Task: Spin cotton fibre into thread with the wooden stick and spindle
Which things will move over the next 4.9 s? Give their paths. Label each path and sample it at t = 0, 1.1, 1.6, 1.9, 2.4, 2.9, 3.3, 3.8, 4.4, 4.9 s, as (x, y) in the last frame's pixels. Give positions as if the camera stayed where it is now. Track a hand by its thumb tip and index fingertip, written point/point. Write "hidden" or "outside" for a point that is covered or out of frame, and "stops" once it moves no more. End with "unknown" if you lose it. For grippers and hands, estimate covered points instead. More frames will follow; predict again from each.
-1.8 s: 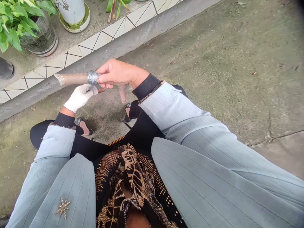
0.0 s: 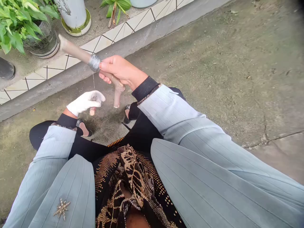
pale bent stick wound with grey thread: (96, 64) (109, 107) (88, 80) (82, 92) (72, 101) (97, 108) (114, 113) (111, 120) (109, 117) (113, 121)
straight reddish-brown stick: hidden (87, 111) (94, 98) (97, 97) (101, 94) (105, 104) (102, 90) (112, 105) (113, 84) (116, 103)
right hand: (92, 66)/(103, 74) (111, 105)/(114, 100) (89, 87)/(90, 82) (94, 87)/(89, 83) (91, 92)/(95, 96) (96, 105)/(97, 106) (92, 91)/(92, 91) (107, 112)/(108, 112) (102, 87)/(105, 86) (111, 113)/(113, 112)

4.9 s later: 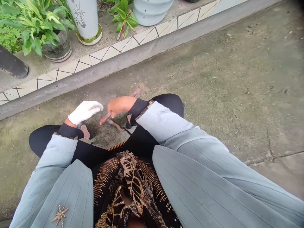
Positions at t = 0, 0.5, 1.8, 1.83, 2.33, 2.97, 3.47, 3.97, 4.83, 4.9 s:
pale bent stick wound with grey thread: (115, 125) (112, 123) (113, 125) (113, 125) (107, 119) (111, 121) (103, 111) (104, 110) (103, 119) (103, 113)
straight reddish-brown stick: (120, 107) (109, 94) (114, 92) (115, 94) (107, 97) (121, 107) (109, 85) (119, 108) (116, 107) (114, 99)
left hand: (99, 110)/(102, 111) (103, 105)/(103, 107) (102, 113)/(104, 114) (102, 113)/(104, 114) (98, 100)/(98, 105) (102, 109)/(100, 113) (104, 107)/(103, 111) (99, 104)/(97, 109) (104, 106)/(101, 110) (104, 105)/(102, 110)
right hand: (114, 116)/(116, 115) (101, 97)/(105, 98) (105, 95)/(106, 93) (106, 96)/(106, 94) (100, 102)/(102, 104) (115, 116)/(115, 117) (102, 85)/(104, 90) (113, 116)/(114, 118) (110, 113)/(113, 116) (106, 104)/(110, 107)

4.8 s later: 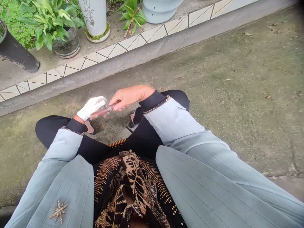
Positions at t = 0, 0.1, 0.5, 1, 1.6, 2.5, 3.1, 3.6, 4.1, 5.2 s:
pale bent stick wound with grey thread: (106, 115) (107, 109) (104, 120) (103, 116) (104, 121) (104, 118) (101, 114) (102, 120) (102, 119) (102, 116)
straight reddish-brown stick: (120, 103) (118, 95) (125, 81) (116, 86) (119, 106) (114, 95) (122, 104) (125, 79) (115, 98) (125, 89)
left hand: (108, 101)/(105, 106) (108, 101)/(106, 106) (111, 112)/(109, 116) (101, 96)/(100, 101) (105, 105)/(101, 109) (108, 102)/(106, 107) (103, 100)/(100, 105) (111, 106)/(109, 111) (104, 97)/(102, 102) (111, 107)/(108, 111)
right hand: (113, 109)/(116, 112) (110, 99)/(113, 102) (118, 84)/(119, 85) (110, 92)/(110, 97) (114, 114)/(116, 115) (106, 101)/(112, 103) (114, 112)/(115, 112) (114, 79)/(117, 81) (107, 103)/(112, 104) (114, 92)/(116, 93)

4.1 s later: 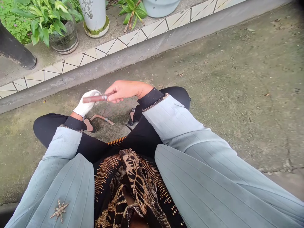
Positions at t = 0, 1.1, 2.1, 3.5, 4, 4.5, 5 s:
straight reddish-brown stick: (114, 96) (125, 87) (129, 94) (121, 90) (123, 103) (123, 87) (125, 104)
left hand: (104, 95)/(102, 101) (110, 105)/(107, 110) (103, 100)/(103, 103) (110, 104)/(108, 109) (106, 105)/(103, 108) (114, 107)/(112, 111) (107, 105)/(106, 107)
right hand: (107, 101)/(111, 102) (113, 90)/(115, 91) (119, 102)/(120, 102) (112, 95)/(114, 98) (114, 112)/(117, 113) (113, 90)/(115, 91) (117, 113)/(118, 114)

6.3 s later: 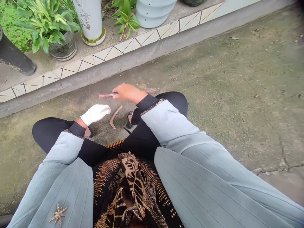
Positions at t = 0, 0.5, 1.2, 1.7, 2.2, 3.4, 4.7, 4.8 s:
pale bent stick wound with grey thread: (114, 116) (114, 116) (107, 118) (105, 120) (108, 121) (105, 118) (97, 123) (99, 118)
straight reddish-brown stick: (126, 94) (117, 90) (116, 88) (125, 104) (118, 85) (115, 95) (122, 105) (123, 106)
left hand: (108, 110)/(107, 113) (109, 106)/(108, 111) (107, 103)/(106, 108) (105, 107)/(103, 111) (109, 112)/(109, 115) (109, 105)/(107, 112) (108, 111)/(106, 114) (105, 107)/(105, 110)
right hand: (115, 98)/(114, 98) (107, 92)/(107, 94) (105, 90)/(106, 93) (117, 114)/(116, 114) (110, 84)/(110, 87) (109, 99)/(108, 100) unknown

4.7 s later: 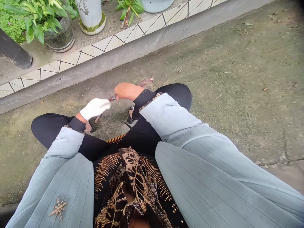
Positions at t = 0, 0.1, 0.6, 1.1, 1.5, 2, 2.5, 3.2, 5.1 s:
pale bent stick wound with grey thread: (98, 118) (100, 113) (99, 117) (104, 114) (103, 111) (101, 106) (107, 109) (106, 102) hidden
straight reddish-brown stick: (123, 99) (124, 100) (120, 84) (117, 101) (120, 82) (118, 90) (117, 74) (116, 83) (115, 68)
left hand: (108, 106)/(107, 109) (105, 102)/(105, 105) (112, 104)/(110, 109) (106, 100)/(102, 105) (114, 103)/(113, 108) (105, 96)/(104, 100) (109, 99)/(109, 103) (109, 95)/(108, 100) unknown

